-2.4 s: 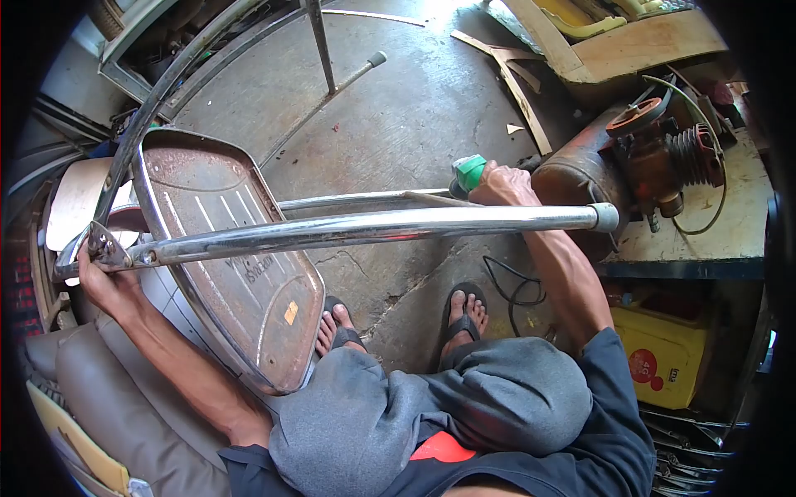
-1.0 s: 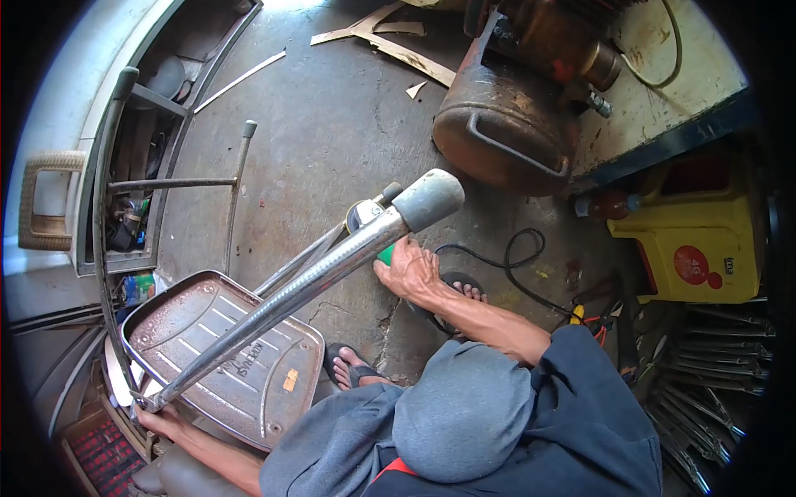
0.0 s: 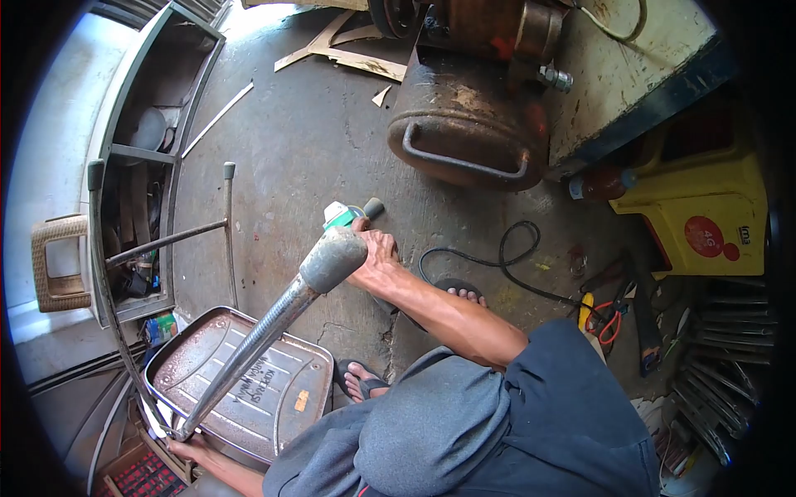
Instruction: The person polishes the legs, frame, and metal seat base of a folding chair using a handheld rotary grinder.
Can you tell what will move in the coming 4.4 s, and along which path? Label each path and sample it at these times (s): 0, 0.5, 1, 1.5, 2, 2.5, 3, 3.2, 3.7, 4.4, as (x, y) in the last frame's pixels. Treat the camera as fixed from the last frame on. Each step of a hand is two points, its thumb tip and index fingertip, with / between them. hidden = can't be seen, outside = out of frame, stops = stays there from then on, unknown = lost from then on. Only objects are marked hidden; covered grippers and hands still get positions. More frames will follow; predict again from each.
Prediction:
metal folding chair with rusty seat: (243, 383) (246, 386) (251, 384) (245, 391) (235, 399) (223, 405) (223, 401) (225, 402) (224, 404) (236, 396)
green angle grinder: (345, 225) (372, 285) (320, 296) (280, 316) (249, 321) (249, 312) (268, 314) (259, 327) (300, 296) (328, 318)
right hand: (352, 258)/(368, 221) (381, 312)/(392, 271) (328, 326)/(336, 306) (289, 330)/(296, 311) (258, 332)/(267, 315) (256, 326)/(268, 308) (278, 328)/(279, 301) (273, 338)/(272, 318) (314, 321)/(313, 289) (336, 337)/(346, 301)

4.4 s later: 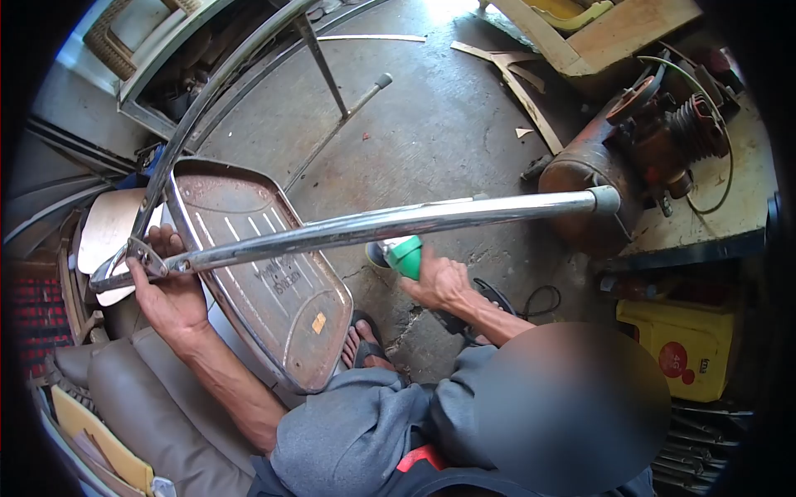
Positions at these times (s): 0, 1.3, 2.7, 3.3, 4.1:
metal folding chair with rusty seat: (261, 271) (249, 223) (256, 210) stops
green angle grinder: (408, 257) (501, 206) (421, 170) (422, 172) (472, 201)
left hand: (128, 258)/(151, 230) (124, 226)/(141, 244) (126, 213)/(142, 230) (123, 214)/(140, 231) (123, 215)/(138, 237)
right hand: (408, 277)/(432, 253) (495, 228)/(519, 210) (421, 193)/(440, 165) (421, 192)/(441, 170) (468, 221)/(489, 204)

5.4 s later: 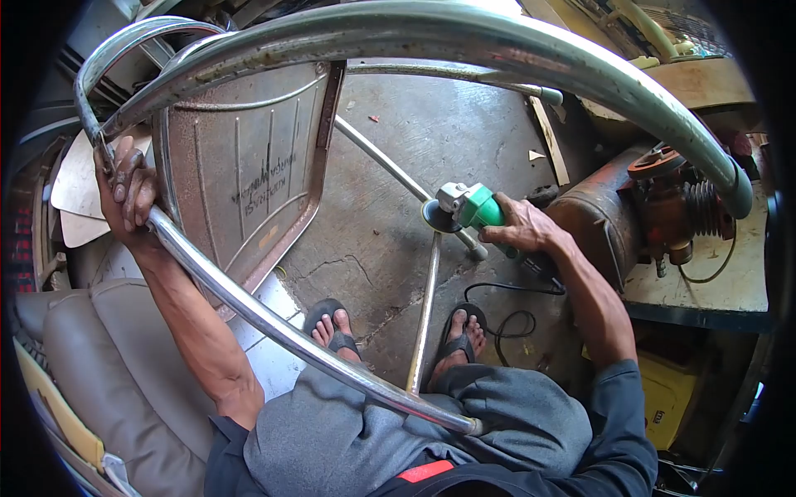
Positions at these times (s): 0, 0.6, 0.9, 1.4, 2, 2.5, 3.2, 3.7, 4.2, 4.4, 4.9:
metal folding chair with rusty seat: (249, 180) (249, 177) (247, 181) (261, 133) outside outside outside outside outside outside outside
green angle grinder: (483, 211) (491, 249) (491, 256) (534, 248) (527, 285) (526, 273) (499, 206) (504, 101) (479, 93) (488, 74) (498, 110)
left hand: (99, 152)/(115, 180) (99, 151)/(114, 181) (99, 149)/(113, 178) (115, 75)/(127, 97) unknown
right hand: (485, 235)/(496, 208) (494, 279)/(493, 251) (495, 292)/(504, 257) (528, 274)/(535, 256) (522, 304)/(525, 291) (521, 295)/(530, 280) (498, 233)/(525, 192) (504, 135)/(530, 95) (490, 117)/(519, 84) (487, 108)/(515, 80) (505, 140)/(529, 99)

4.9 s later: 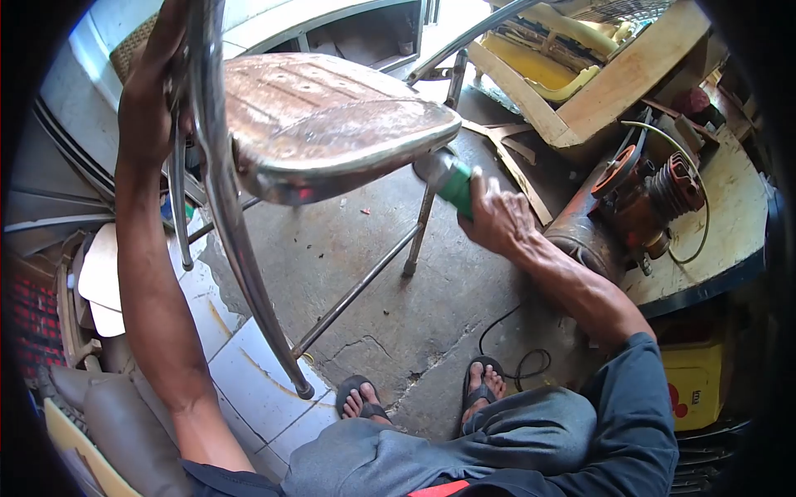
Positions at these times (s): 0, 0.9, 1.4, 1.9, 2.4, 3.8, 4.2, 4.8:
metal folding chair with rusty seat: (326, 118) (299, 144) (304, 145) (297, 147) (295, 141) (263, 153) (279, 149) (287, 140)
green angle grinder: (456, 188) (458, 226) (465, 215) (470, 197) (479, 155) (459, 76) (467, 74) (492, 90)
left hand: (179, 43)/(182, 1) (76, 136)/(123, 156) (76, 149)/(120, 170) (71, 171)/(115, 185) (71, 160)/(117, 178) (154, 26)/(180, 86) outside/(211, 63) outside/(205, 59)
right hand: (468, 212)/(479, 170) (462, 238)/(475, 199) (456, 235)/(482, 201) (453, 214)/(481, 193) (461, 168)/(487, 157) (482, 95)/(472, 48) (494, 95)/(478, 48) (503, 115)/(501, 62)

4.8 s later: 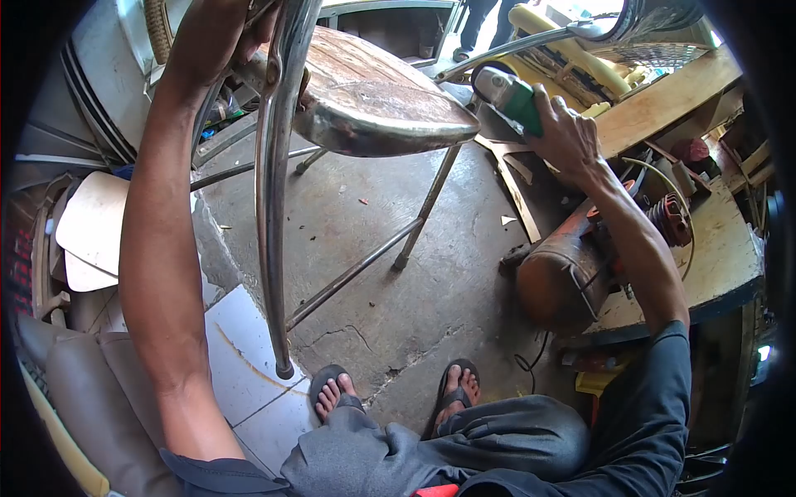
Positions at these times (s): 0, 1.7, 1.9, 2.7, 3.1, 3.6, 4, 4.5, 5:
metal folding chair with rusty seat: (367, 93) hidden (403, 62) (396, 82) (396, 84) (393, 88) (384, 83) (408, 65) (414, 72)
green angle grinder: (522, 106) hidden (455, 219) (459, 240) (456, 245) (463, 259) (457, 257) (418, 259) (420, 264)

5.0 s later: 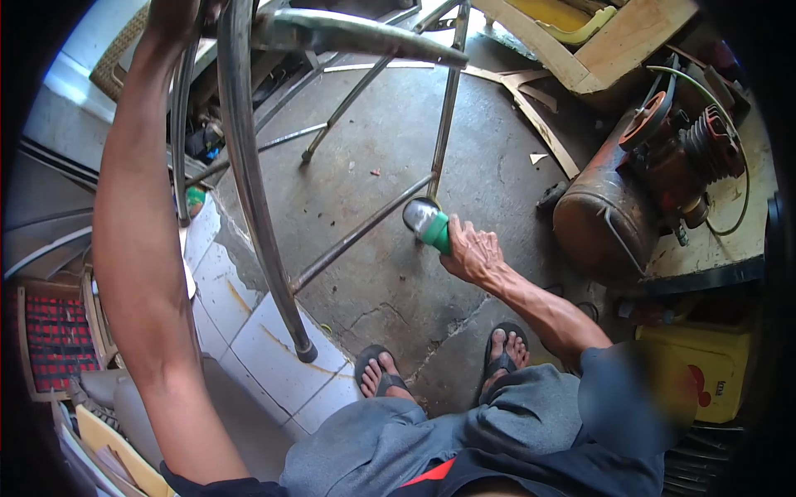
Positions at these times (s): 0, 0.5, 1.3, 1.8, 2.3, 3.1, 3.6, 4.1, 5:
metal folding chair with rusty seat: (342, 37) (310, 59) (291, 106) (277, 123) (266, 122) (290, 116) (297, 61) (300, 102) (320, 165)
green angle grinder: (435, 231) (458, 227) (472, 239) (457, 244) (446, 249) (508, 243) (518, 261) (456, 272) (368, 288)
right hand: (450, 254)/(456, 223) (472, 244)/(471, 210) (484, 255)/(476, 224) (448, 240)/(448, 245) (436, 242)/(439, 243) (501, 239)/(497, 242) (513, 257)/(507, 259) (454, 273)/(450, 271) (366, 295)/(358, 293)

